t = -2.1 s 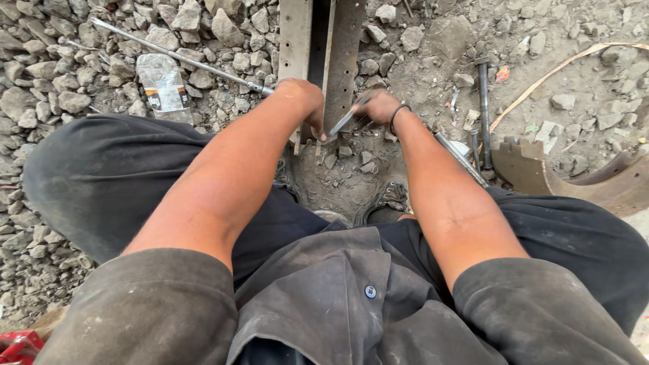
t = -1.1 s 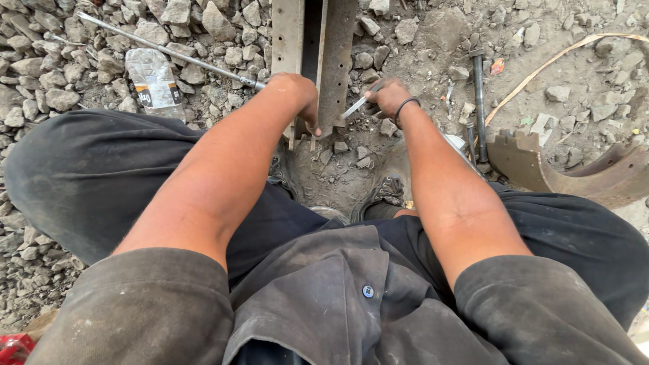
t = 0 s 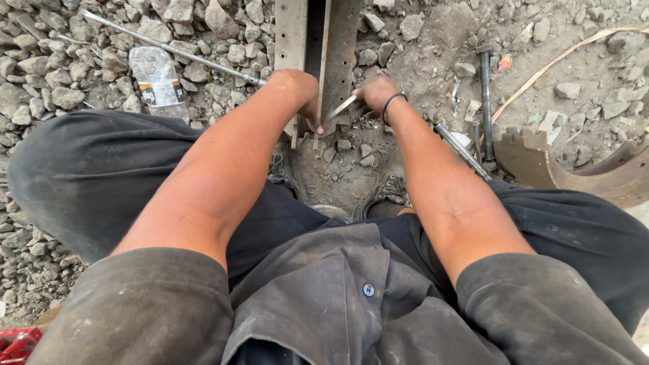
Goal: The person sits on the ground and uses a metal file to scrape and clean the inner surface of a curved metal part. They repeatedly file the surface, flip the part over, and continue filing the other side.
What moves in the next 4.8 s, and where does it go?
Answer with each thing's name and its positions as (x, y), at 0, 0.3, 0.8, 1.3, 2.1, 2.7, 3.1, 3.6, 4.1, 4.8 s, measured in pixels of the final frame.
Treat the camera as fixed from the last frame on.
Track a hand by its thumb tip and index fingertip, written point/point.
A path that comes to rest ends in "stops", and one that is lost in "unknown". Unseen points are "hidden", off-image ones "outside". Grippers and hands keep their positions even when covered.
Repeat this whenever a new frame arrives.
flat metal file: (344, 105) (351, 93) (362, 83) (358, 92) (344, 83) (344, 78) (370, 59) (365, 49) (348, 68) (359, 53)
left hand: (315, 137)/(296, 106) (317, 138)/(299, 106) (318, 139)/(300, 109) (318, 138)/(300, 110) (320, 141)/(301, 112) (321, 141)/(302, 110) (320, 139)/(302, 109) (320, 139)/(303, 111) (321, 140)/(304, 109) (321, 140)/(313, 71)
right hand: (351, 93)/(350, 100) (360, 83)/(359, 89) (367, 77)/(370, 79) (370, 78)/(370, 80) (363, 67)/(363, 68) (365, 64)/(366, 66) (377, 55)/(379, 55) (377, 43)/(381, 42) (366, 52)/(373, 53) (366, 47)/(370, 51)

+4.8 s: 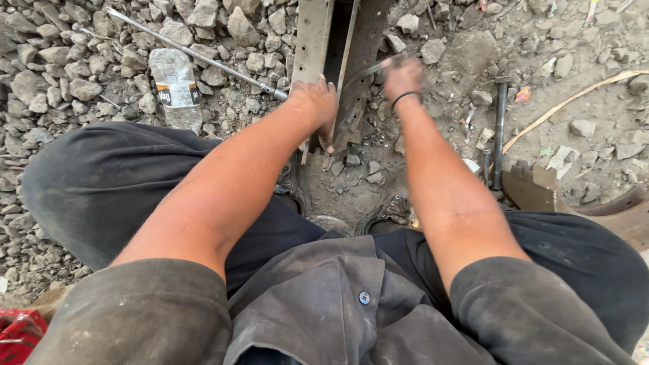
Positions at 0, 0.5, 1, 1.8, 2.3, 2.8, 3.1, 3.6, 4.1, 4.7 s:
flat metal file: (375, 69) (367, 75) (384, 63) (387, 69) (388, 66) (373, 63) (388, 56) (388, 63) (385, 67) (376, 60)
left hand: (329, 154)/(327, 84) (327, 153)/(326, 101) (328, 154)/(326, 103) (330, 153)/(327, 102) (329, 152)/(327, 104) (329, 152)/(326, 108) (329, 152)/(327, 113) (329, 152)/(327, 109) (331, 153)/(328, 108) (333, 154)/(330, 103)
right hand: (383, 64)/(386, 69) (380, 63)/(384, 64) (396, 56)/(396, 57) (392, 64)/(393, 63) (398, 60)/(398, 60) (386, 51)/(386, 51) (400, 48)/(399, 47) (404, 65)/(405, 67) (392, 75)/(398, 78) (392, 67)/(398, 69)

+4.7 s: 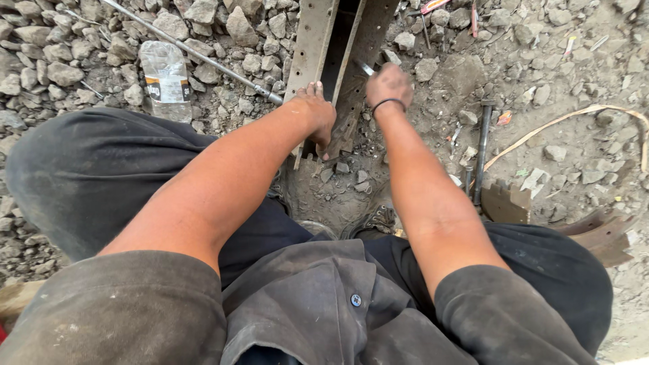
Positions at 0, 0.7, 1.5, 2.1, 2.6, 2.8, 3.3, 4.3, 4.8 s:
flat metal file: (368, 70) (372, 72) (375, 71) (377, 76) (356, 86) (374, 78) (374, 81) (365, 49) (370, 37)
right hand: (383, 78)/(389, 80) (381, 72)/(391, 73) (388, 70)/(391, 75) (380, 81)/(386, 80) (378, 84)/(384, 84) (378, 85)/(388, 92) (374, 84)/(382, 88) (368, 58)/(369, 67) (369, 52)/(370, 63)

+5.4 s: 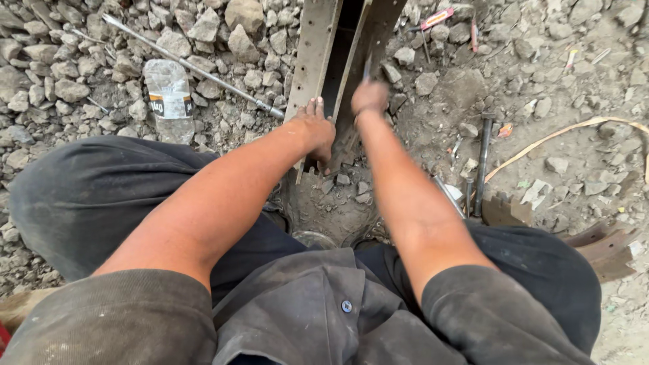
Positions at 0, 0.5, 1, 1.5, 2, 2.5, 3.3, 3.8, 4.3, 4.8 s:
flat metal file: (367, 70) (368, 47) (363, 69) (365, 51) (374, 29) (363, 52) (365, 65) (376, 12) (372, 37) (369, 45)
right hand: (370, 64)/(370, 80) (364, 63)/(363, 77) (366, 57)/(372, 70) (358, 56)/(358, 66) (367, 43)/(368, 55) (367, 39)/(368, 50) (370, 41)/(372, 54) (367, 33)/(370, 46) (373, 39)/(374, 50) (363, 47)/(371, 54)

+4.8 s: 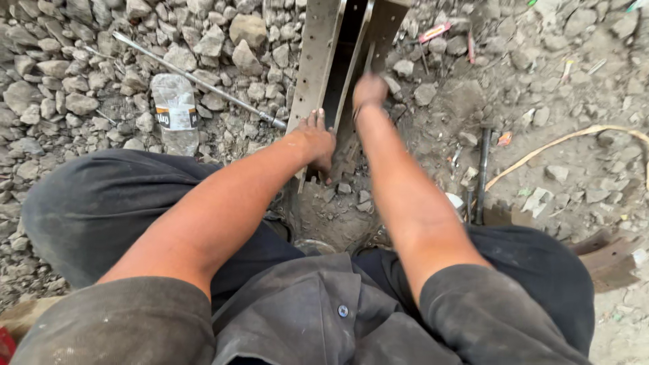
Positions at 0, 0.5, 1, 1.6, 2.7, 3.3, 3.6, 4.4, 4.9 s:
flat metal file: (369, 58) (376, 26) (380, 27) (388, 32) (384, 31) (372, 82) (394, 54) (372, 88) (379, 66)
right hand: (363, 60)/(371, 66) (369, 40)/(372, 53) (378, 38)/(371, 54) (371, 54)/(376, 63) (368, 65)/(368, 71) (378, 72)/(375, 81) (392, 60)/(387, 70) (376, 79)/(375, 94) (380, 64)/(379, 79)

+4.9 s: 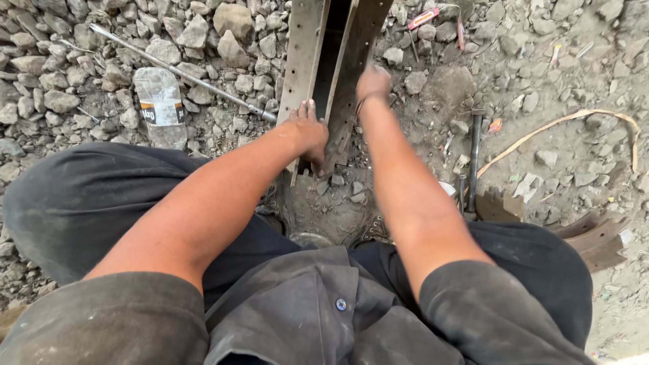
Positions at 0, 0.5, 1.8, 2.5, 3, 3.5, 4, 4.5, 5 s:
flat metal file: (370, 55) (382, 30) (378, 36) (381, 32) (398, 1) (385, 15) (381, 19) (375, 8) (375, 26)
right hand: (371, 53)/(370, 68) (373, 39)/(371, 56) (382, 28)/(377, 40) (384, 23)/(378, 31) (399, 7)/(388, 26) (385, 28)/(380, 40) (384, 21)/(381, 33) (377, 25)/(373, 38) (380, 21)/(371, 37)

